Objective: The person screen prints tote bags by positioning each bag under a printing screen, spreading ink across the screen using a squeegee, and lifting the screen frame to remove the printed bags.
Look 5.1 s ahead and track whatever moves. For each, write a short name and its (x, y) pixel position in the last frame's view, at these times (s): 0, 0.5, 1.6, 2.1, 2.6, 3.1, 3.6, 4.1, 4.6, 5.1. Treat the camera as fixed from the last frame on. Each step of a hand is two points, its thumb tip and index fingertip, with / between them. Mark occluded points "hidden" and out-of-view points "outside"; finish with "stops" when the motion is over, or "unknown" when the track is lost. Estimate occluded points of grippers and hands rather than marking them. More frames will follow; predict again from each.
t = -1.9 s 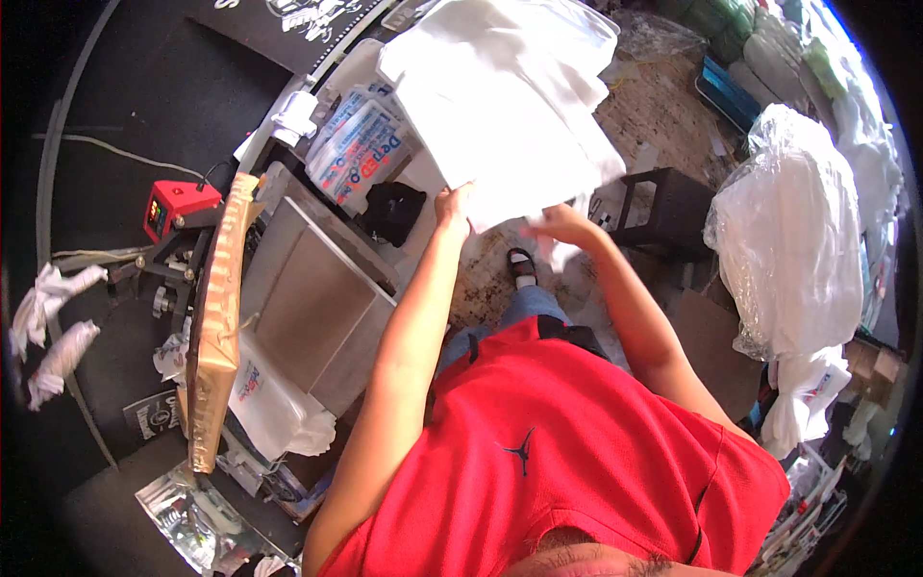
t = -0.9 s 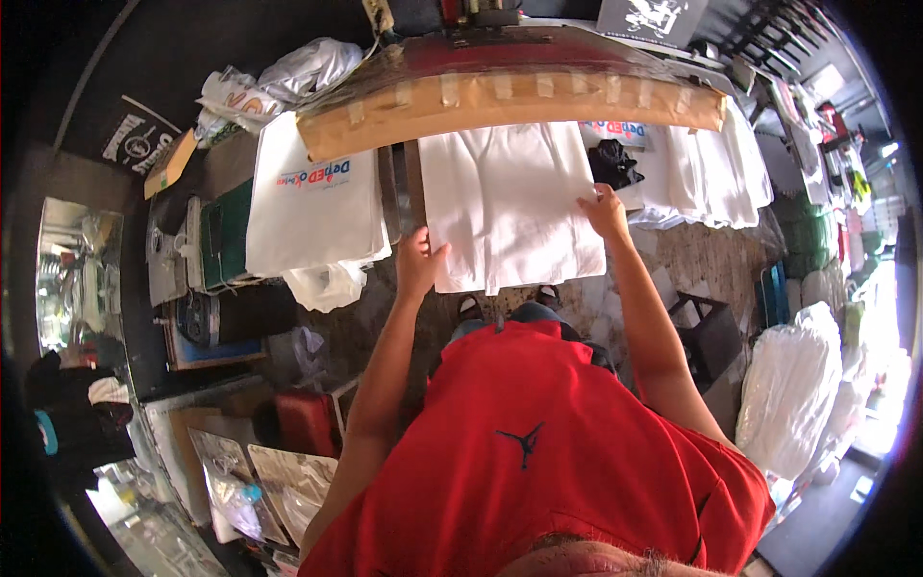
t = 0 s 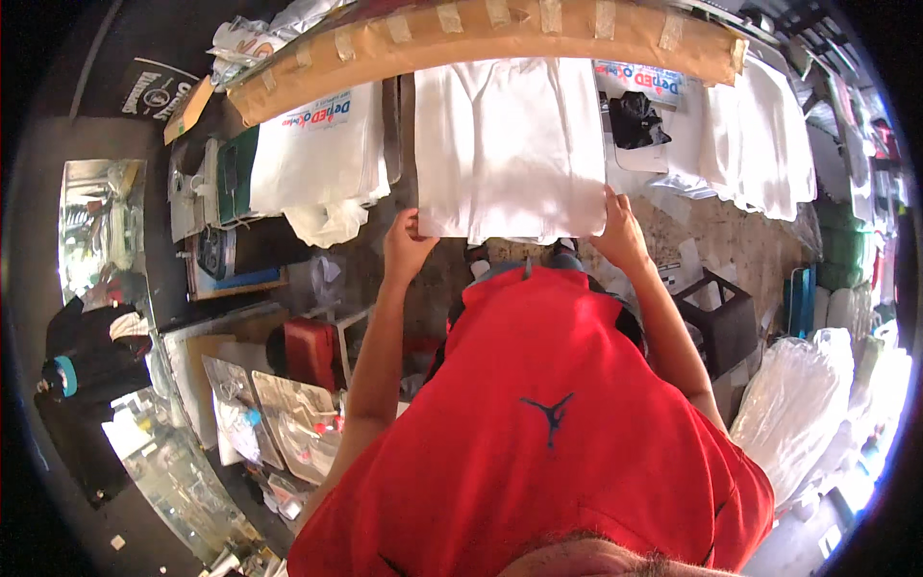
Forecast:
white tote bag: (508, 144) (508, 135) (507, 136) (506, 135) (509, 136) (509, 138) (507, 138) (510, 143) (482, 196) (482, 196)
red heat press lid with handle: (483, 17) (483, 17) (483, 17) (483, 17) (483, 17) (483, 17) (483, 17) (483, 17) (541, 53) (519, 102)
left hand: (438, 236)/(417, 209) (436, 221)/(421, 198) (406, 199)/(422, 196) (469, 209)/(481, 224) (421, 213)/(425, 221) (423, 213)/(425, 218) (417, 215)/(418, 219) unknown
right hand: (591, 236)/(608, 186) (599, 221)/(611, 179) (593, 222)/(607, 180) (601, 200)/(596, 191) (599, 202)/(611, 193) (598, 208)/(606, 201) (593, 211)/(604, 203) (591, 209)/(601, 203) (644, 132)/(645, 137) (649, 97)/(678, 109)

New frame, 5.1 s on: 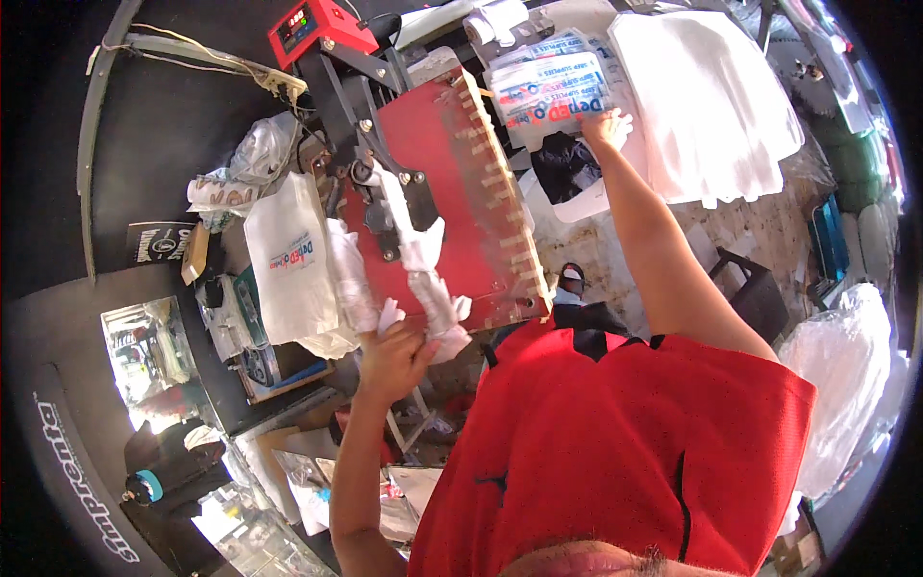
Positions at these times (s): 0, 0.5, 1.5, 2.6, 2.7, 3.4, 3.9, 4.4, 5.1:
red heat press lid with handle: (433, 209) (434, 214) (434, 207) (397, 263) (334, 197) stops
printed logo transfer sheet: (551, 92) (543, 108) (298, 296) (525, 341) (510, 355) (469, 301) (409, 351) (400, 355) (434, 201)
left hand: (436, 340)/(418, 349) (452, 335)/(428, 335) (360, 239)/(366, 215) (491, 398)/(496, 341) (503, 364)/(496, 318) (428, 316)/(427, 306) (367, 373)/(364, 379) (357, 377)/(353, 385) (408, 245)/(398, 223)
right hand: (580, 116)/(616, 113) (577, 128)/(580, 126) (378, 320)/(340, 306) (553, 341)/(553, 327) (535, 357)/(534, 344) (534, 295)/(542, 292) (519, 299)/(516, 299) (510, 303)/(501, 306) (481, 199)/(487, 201)

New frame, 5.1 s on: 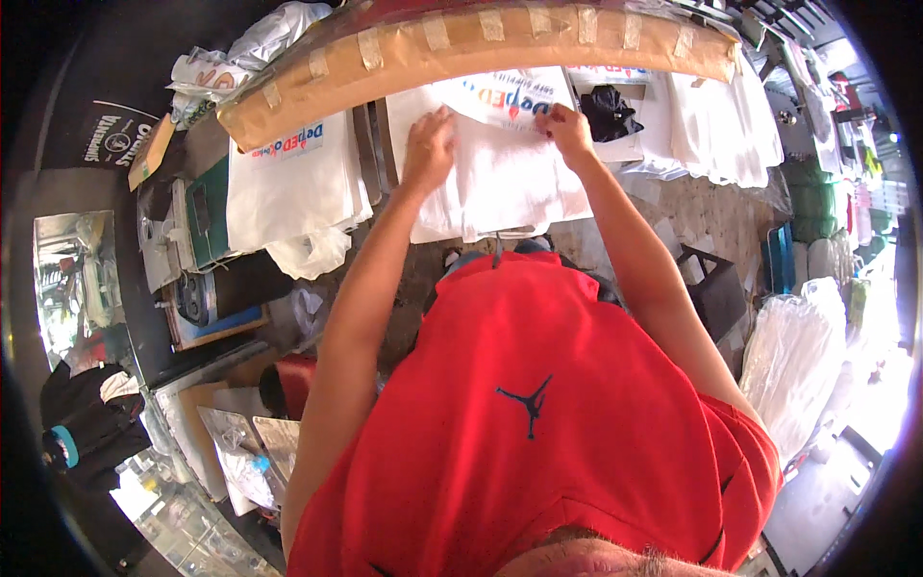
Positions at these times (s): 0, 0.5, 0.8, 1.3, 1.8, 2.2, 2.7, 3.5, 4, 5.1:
printed logo transfer sheet: (498, 101) (488, 110) (488, 120) (482, 119) (484, 113) stops
left hand: (454, 139)/(445, 118) (457, 151)/(423, 116) (441, 154)/(426, 114) (454, 159)/(446, 132) (462, 158)/(443, 129) (462, 159)/(445, 129) (460, 160)/(444, 130) (461, 156)/(432, 125) (461, 156)/(429, 127) (488, 130)/(490, 105)
right hand: (538, 115)/(541, 120) (541, 114)/(544, 121) (536, 118)/(541, 121) (534, 115)/(541, 115) (547, 108)/(549, 102) (509, 160)/(528, 118) stops

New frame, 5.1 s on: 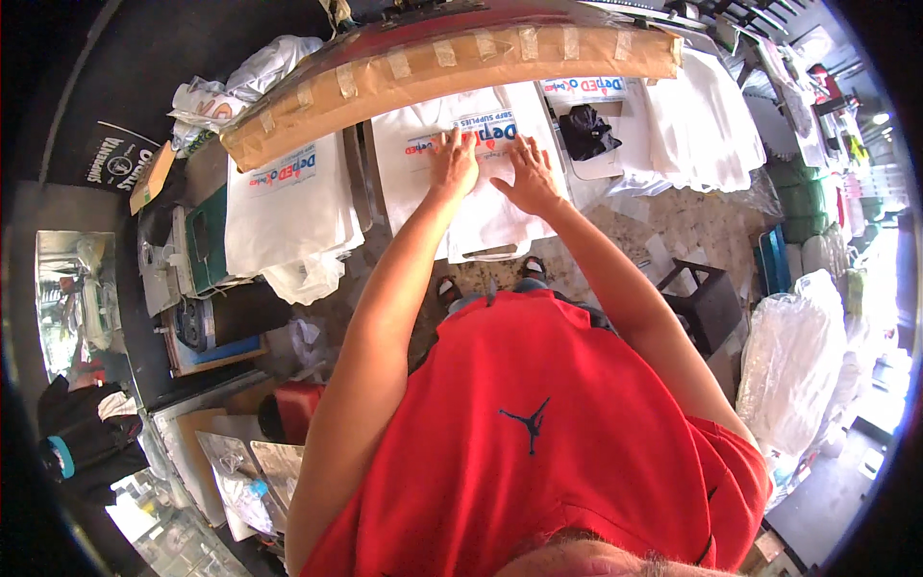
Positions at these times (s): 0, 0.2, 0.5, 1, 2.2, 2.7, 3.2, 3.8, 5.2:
red heat press lid with handle: (447, 46) (447, 46) (447, 46) (442, 51) (476, 152) (464, 147) (461, 134) (460, 135) (456, 141)
left hand: (470, 155)/(471, 132) (469, 157)/(467, 135) (482, 155)/(488, 130) (488, 168)/(486, 143) (492, 244)/(499, 180) (498, 232)/(490, 171) (457, 108)/(452, 94) (460, 109)/(451, 99) (475, 103)/(467, 100)
right hand: (496, 182)/(513, 145) (559, 245)/(548, 215) outside outside (451, 225)/(457, 208) (449, 205)/(454, 195) (456, 213)/(465, 208) (457, 210)/(468, 212) (451, 220)/(464, 223)

